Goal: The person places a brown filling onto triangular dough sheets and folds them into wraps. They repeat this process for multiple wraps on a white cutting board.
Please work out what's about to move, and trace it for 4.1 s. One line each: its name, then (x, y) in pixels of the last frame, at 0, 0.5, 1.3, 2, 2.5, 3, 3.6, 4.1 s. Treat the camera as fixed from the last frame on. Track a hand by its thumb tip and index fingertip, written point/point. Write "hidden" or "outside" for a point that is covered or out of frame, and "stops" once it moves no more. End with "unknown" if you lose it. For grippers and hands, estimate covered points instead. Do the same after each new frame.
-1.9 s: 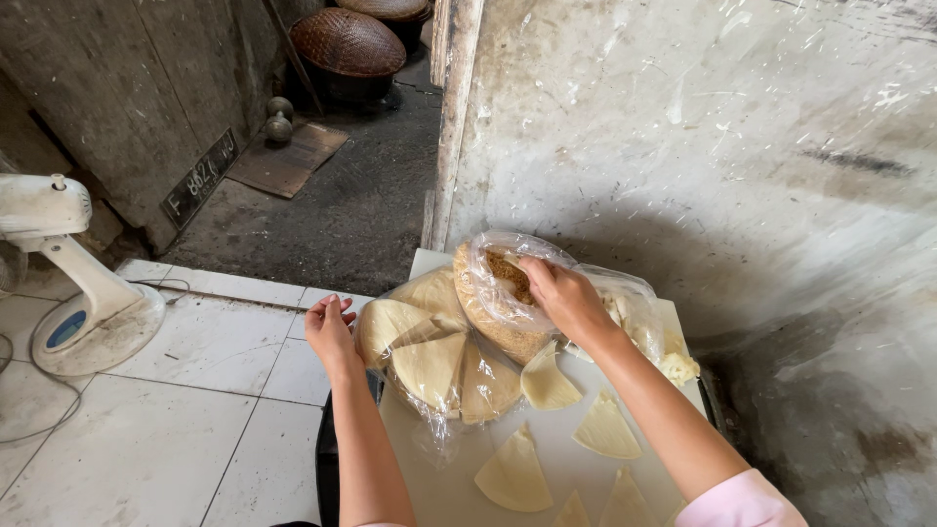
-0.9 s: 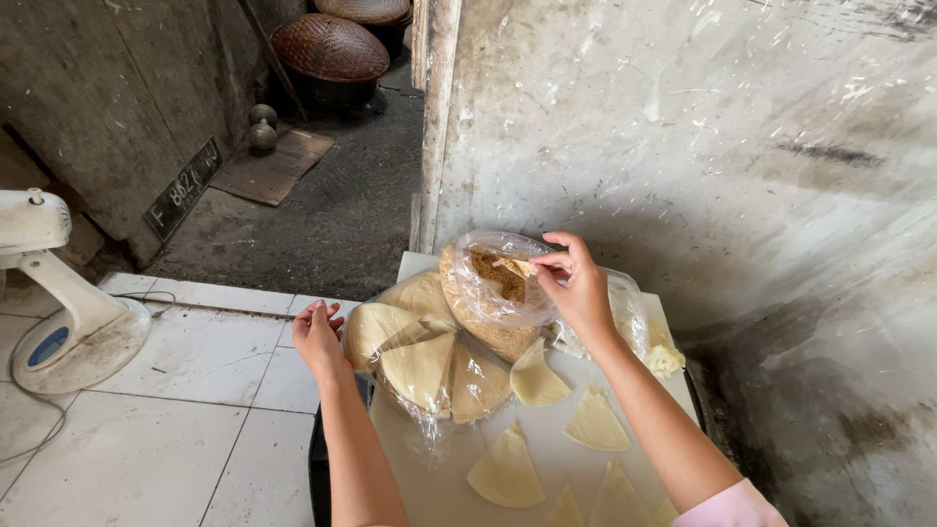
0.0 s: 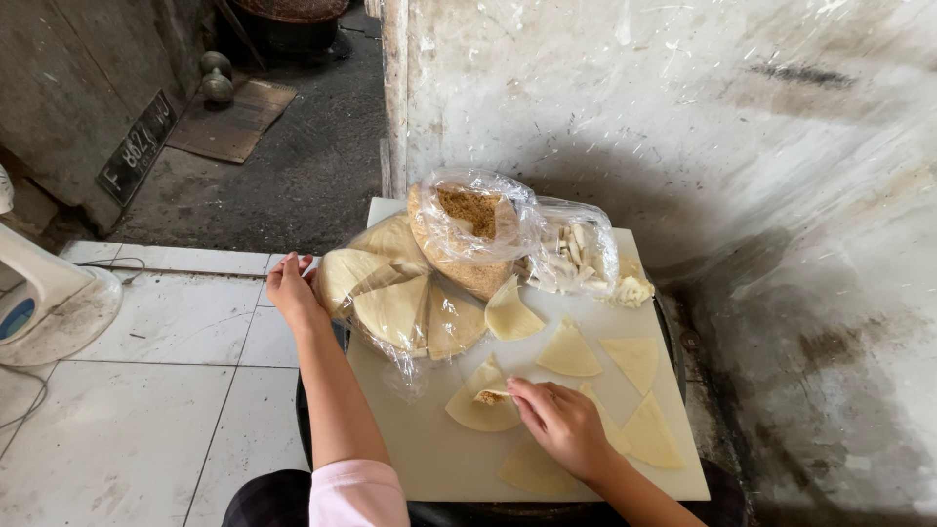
small folded dough piece (scoop): (493, 395) (494, 401) (497, 407) (494, 411) (499, 398) (512, 205) (471, 203) (467, 211)
right hand: (517, 400)/(515, 379) (518, 411)/(517, 385) (518, 422)/(519, 406) (509, 433)/(517, 410) (514, 416)/(522, 394) (523, 227)/(529, 212) (487, 217)/(480, 205) (476, 211)/(470, 205)

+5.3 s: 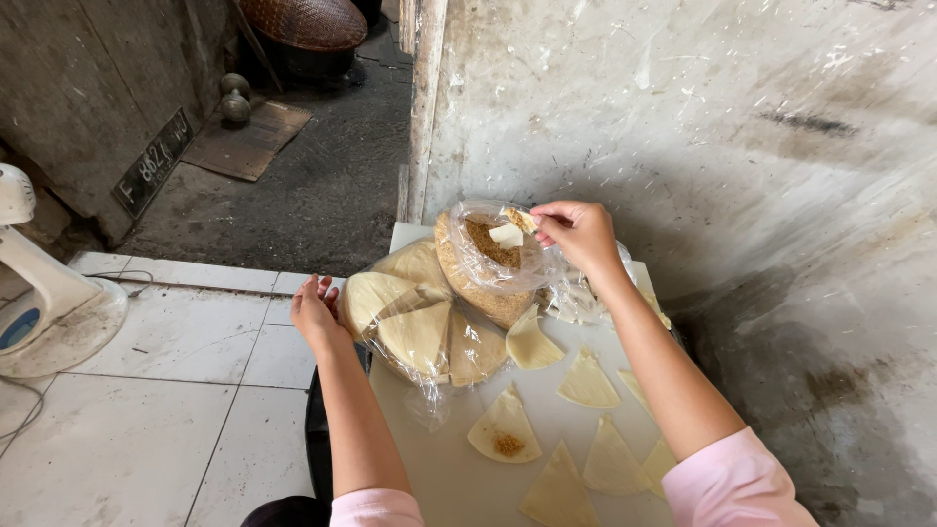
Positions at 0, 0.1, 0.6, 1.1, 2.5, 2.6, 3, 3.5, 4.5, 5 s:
small folded dough piece (scoop): (521, 220) (527, 216) (537, 225) (597, 359) (578, 314) (561, 315) (550, 366) (570, 433) (575, 443) (568, 445)
left hand: (310, 279)/(313, 277) (310, 280)/(313, 278) (310, 280)/(312, 279) (309, 280)/(312, 280) (315, 262)/(315, 263) (355, 252)/(352, 251) (501, 364)/(500, 351) (547, 432)/(543, 418) (561, 438)/(549, 445) (552, 442)/(546, 451)
right hand: (541, 218)/(533, 210) (544, 218)/(536, 211) (553, 223)/(547, 216) (619, 368)/(611, 354) (606, 323)/(603, 313) (587, 322)/(584, 312) (575, 379)/(574, 366) (596, 448)/(598, 434) (593, 459)/(592, 446) (590, 466)/(591, 451)

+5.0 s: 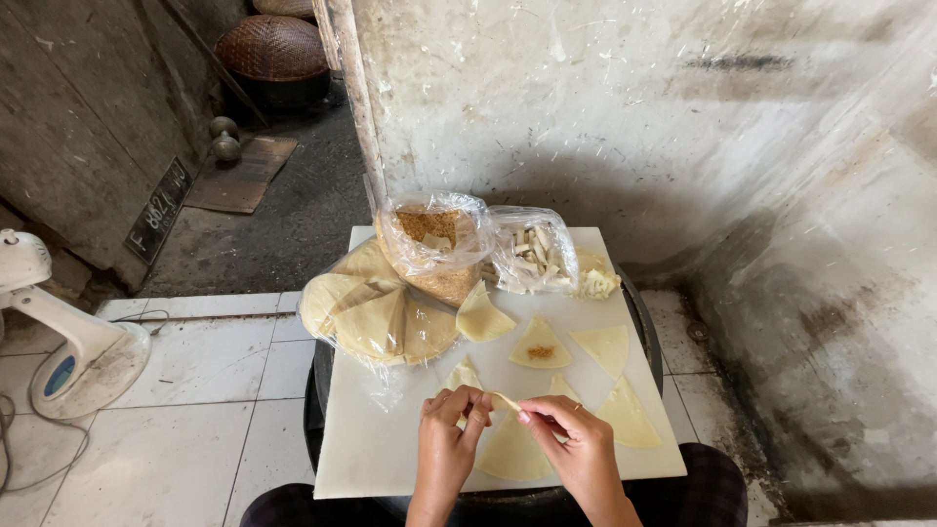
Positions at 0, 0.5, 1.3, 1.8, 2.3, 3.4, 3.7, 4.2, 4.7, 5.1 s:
small folded dough piece (scoop): (504, 400) (505, 408) (512, 407) (478, 242) (400, 266) (445, 217) (438, 218) (442, 232) (442, 226) (442, 220)
left hand: (489, 399)/(486, 409) (485, 408)/(488, 395) (468, 395)/(471, 377) (280, 300)/(276, 298) (384, 281)/(371, 269) (282, 322)/(259, 325) (287, 318)/(272, 318) (289, 318)/(276, 318) stops
right hand: (525, 416)/(524, 402) (529, 420)/(525, 404) (537, 420)/(533, 405) (498, 251)/(496, 238) (422, 266)/(416, 256) (464, 222)/(459, 218) (458, 229)/(449, 220) (451, 231)/(445, 226) (455, 220)/(452, 216) (457, 221)/(447, 220)

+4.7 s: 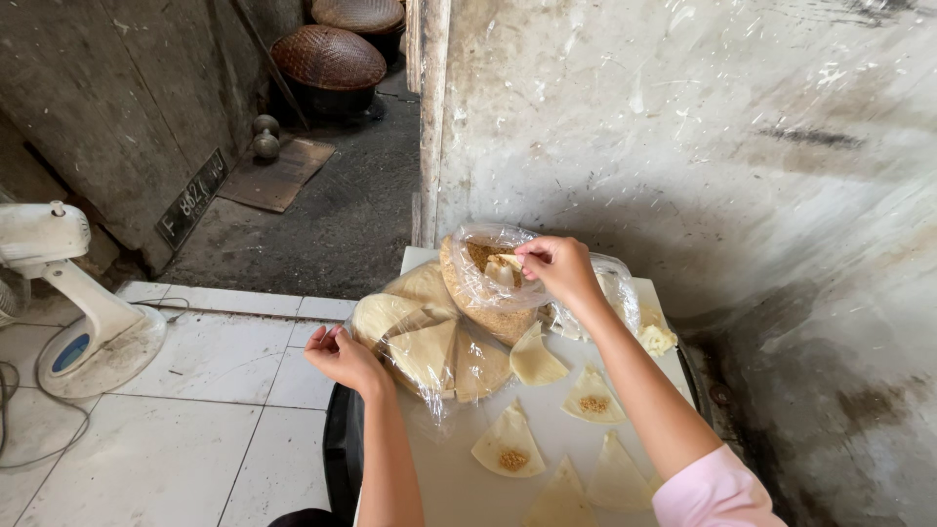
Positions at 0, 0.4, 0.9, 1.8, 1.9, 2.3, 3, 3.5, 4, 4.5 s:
small folded dough piece (scoop): (508, 262) (506, 254) (495, 264) (508, 249) (519, 254) (617, 350) (681, 412) (674, 411) (689, 415) (630, 322)
right hand: (523, 258)/(519, 253) (522, 258)/(512, 255) (505, 266)/(500, 260) (526, 248)/(521, 240) (540, 256)/(534, 248) (647, 360)/(637, 348) (697, 431)/(696, 417) (691, 437)/(689, 420) (705, 421)/(708, 408) (654, 335)/(652, 323)

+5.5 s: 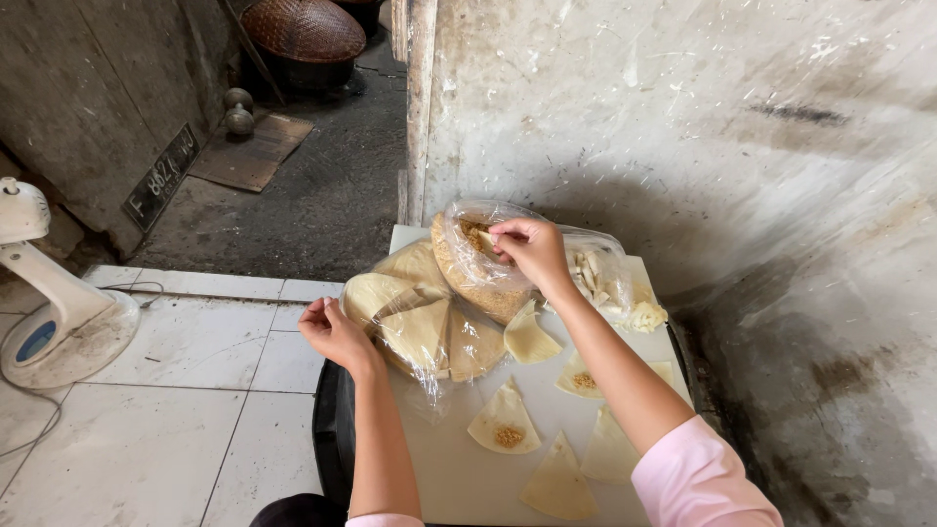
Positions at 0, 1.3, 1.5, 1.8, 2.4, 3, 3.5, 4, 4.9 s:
small folded dough piece (scoop): (486, 236) (569, 479) (571, 479) (572, 484) (572, 356) (475, 230) (480, 233) (488, 233) (620, 439)
right hand: (497, 239)/(491, 232) (597, 498)/(591, 483) (594, 507)/(587, 490) (600, 515)/(589, 495) (591, 372)/(589, 356) (487, 233)/(479, 225) (490, 233)/(486, 224) (507, 229)/(503, 223) (648, 452)/(639, 440)

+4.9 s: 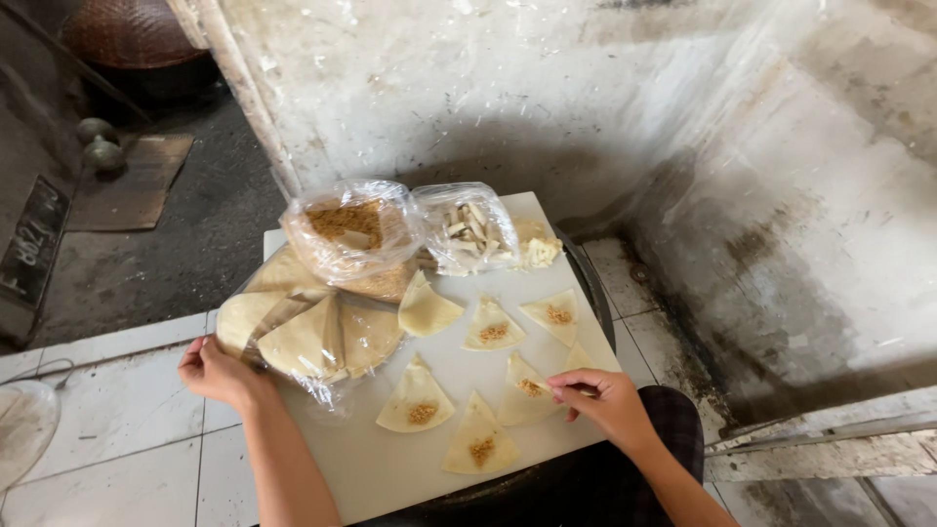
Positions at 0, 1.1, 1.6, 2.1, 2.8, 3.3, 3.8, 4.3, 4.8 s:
small folded dough piece (scoop): (536, 386) (530, 367) (373, 223) (347, 218) (358, 213) (465, 252) (595, 390) (600, 382) (612, 380)
right hand: (562, 391)/(553, 381) (553, 371)/(544, 361) (391, 220)/(383, 212) (357, 222)/(349, 216) (378, 209)/(373, 201) (494, 252)/(486, 243) (621, 397)/(614, 386) (618, 401)/(616, 387) (632, 390)/(630, 377)

